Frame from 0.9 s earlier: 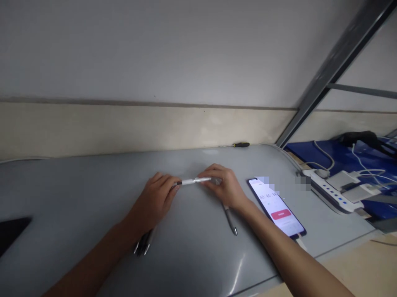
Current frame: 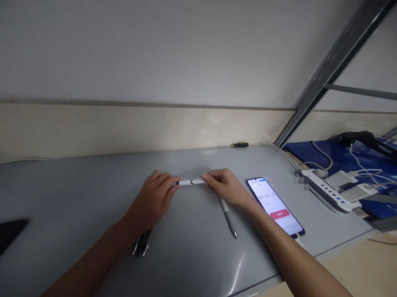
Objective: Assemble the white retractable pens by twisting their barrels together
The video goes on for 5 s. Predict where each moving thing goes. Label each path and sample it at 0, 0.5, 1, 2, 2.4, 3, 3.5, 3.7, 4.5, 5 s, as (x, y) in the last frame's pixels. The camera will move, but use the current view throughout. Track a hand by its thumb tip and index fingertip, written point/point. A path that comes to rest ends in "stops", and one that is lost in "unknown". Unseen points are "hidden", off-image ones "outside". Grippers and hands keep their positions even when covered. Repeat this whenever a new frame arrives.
white retractable pen with gray grip: (182, 182) (181, 182) (182, 183) (181, 185) (216, 181) (228, 184) (228, 184) (226, 184) (226, 186) (216, 207)
white retractable pen with gray grip: (150, 236) (150, 236) (150, 236) (150, 236) (150, 236) (150, 236) (161, 218) (164, 217) (159, 218) (159, 219)
left hand: (178, 186)/(182, 185) (177, 185)/(181, 185) (177, 186)/(181, 186) (174, 185)/(175, 192) (177, 190)/(181, 184) (169, 190)/(175, 185) (167, 191)/(175, 184) (168, 190)/(174, 184) (166, 188)/(171, 182) (166, 184)/(165, 177)
right hand: (201, 180)/(202, 186) (201, 182)/(203, 185) (201, 181)/(203, 185) (198, 184)/(199, 192) (214, 160)/(211, 167) (221, 157)/(221, 156) (219, 157)/(218, 156) (218, 157)/(218, 157) (216, 158)/(217, 162) (204, 180)/(208, 182)

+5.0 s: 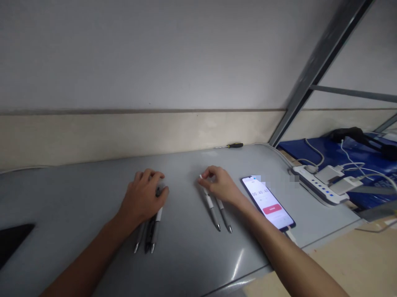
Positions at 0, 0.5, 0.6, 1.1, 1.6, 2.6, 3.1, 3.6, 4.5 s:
white retractable pen with gray grip: (210, 203) (216, 206) stops
white retractable pen with gray grip: (158, 217) (158, 217) (158, 217) (159, 221) (163, 222) (182, 180) (181, 182) (178, 183) (176, 182)
left hand: (164, 186)/(163, 179) (165, 192)/(160, 194) (165, 194)/(159, 198) (169, 196)/(168, 197) (172, 201)/(176, 195) (176, 186)/(177, 186) (176, 186)/(178, 182) (172, 184)/(175, 186) (172, 184)/(173, 189)
right hand: (200, 180)/(204, 181) (212, 188)/(205, 181) (212, 188)/(204, 181) (206, 185)/(202, 177) (204, 182)/(201, 175) (203, 168)/(205, 177) (199, 176)/(201, 184) (196, 176)/(207, 194) (196, 178)/(196, 182)

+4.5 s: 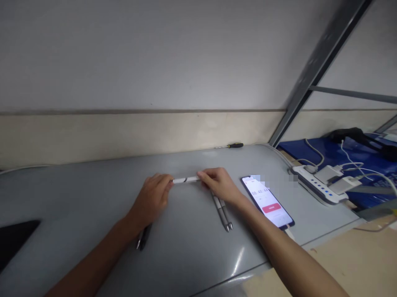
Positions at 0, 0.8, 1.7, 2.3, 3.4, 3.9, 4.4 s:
right hand: (196, 177)/(196, 181) (197, 182)/(196, 176) (198, 183)/(194, 183) (198, 185)/(195, 184) (200, 182)/(195, 177) (196, 187)/(197, 186) (194, 184)/(193, 190)

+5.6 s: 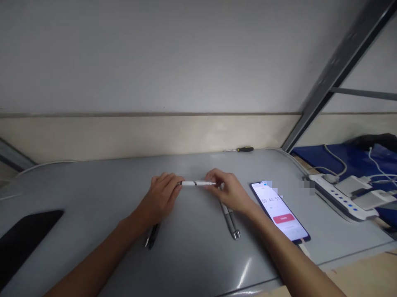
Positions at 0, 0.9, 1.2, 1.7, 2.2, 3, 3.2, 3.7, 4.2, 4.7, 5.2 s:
white retractable pen with gray grip: (185, 183) (183, 181) (184, 184) (184, 185) (226, 185) (225, 188) (225, 189) (218, 205) (221, 210) stops
black pen: (154, 235) (154, 235) (154, 235) (154, 235) (154, 235) (154, 235) (154, 235) (154, 235) (154, 235) (166, 217) (167, 214)
left hand: (181, 186)/(185, 186) (179, 185)/(184, 184) (179, 185)/(180, 191) (176, 185)/(177, 193) (176, 183)/(175, 184) (168, 189)/(168, 185) (169, 188)/(169, 186) (171, 185)/(170, 183) (169, 187)/(169, 185) (170, 189)/(170, 183) (165, 189)/(167, 181)
right hand: (205, 184)/(206, 184) (203, 188)/(200, 178) (203, 187)/(203, 186) (203, 183)/(209, 197) (223, 163)/(220, 160) (222, 164)/(222, 161) (220, 163)/(220, 164) (206, 182)/(205, 182) (214, 191)/(211, 185) (217, 191)/(211, 185) (217, 189)/(210, 184)

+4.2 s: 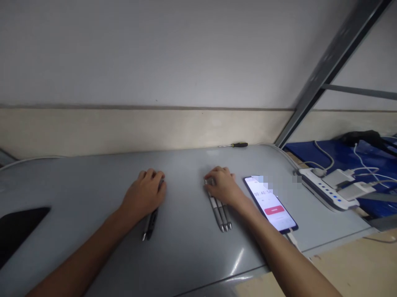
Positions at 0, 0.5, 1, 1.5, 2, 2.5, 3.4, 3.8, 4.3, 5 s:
white retractable pen with gray grip: (146, 227) (146, 227) (146, 227) (148, 209) (150, 213) (156, 210) (173, 200) (180, 183) (182, 185) (175, 187)
black pen: (153, 219) (159, 212) (161, 210) (161, 208) (156, 210) (141, 232) stops
left hand: (163, 182)/(163, 181) (164, 185)/(164, 179) (159, 185)/(161, 177) (159, 182)/(164, 178) (167, 187)/(171, 184) (164, 181)/(173, 179) (186, 193)/(191, 186) (178, 183)/(180, 181) (178, 182)/(180, 183) (176, 181)/(177, 188)
right hand: (208, 186)/(205, 181) (211, 186)/(205, 181) (211, 184)/(204, 179) (208, 178)/(205, 176) (208, 177)/(205, 175) (208, 176)/(205, 176) (195, 179)/(197, 189) (206, 164)/(209, 178) (200, 173)/(206, 187) (198, 178)/(202, 182)

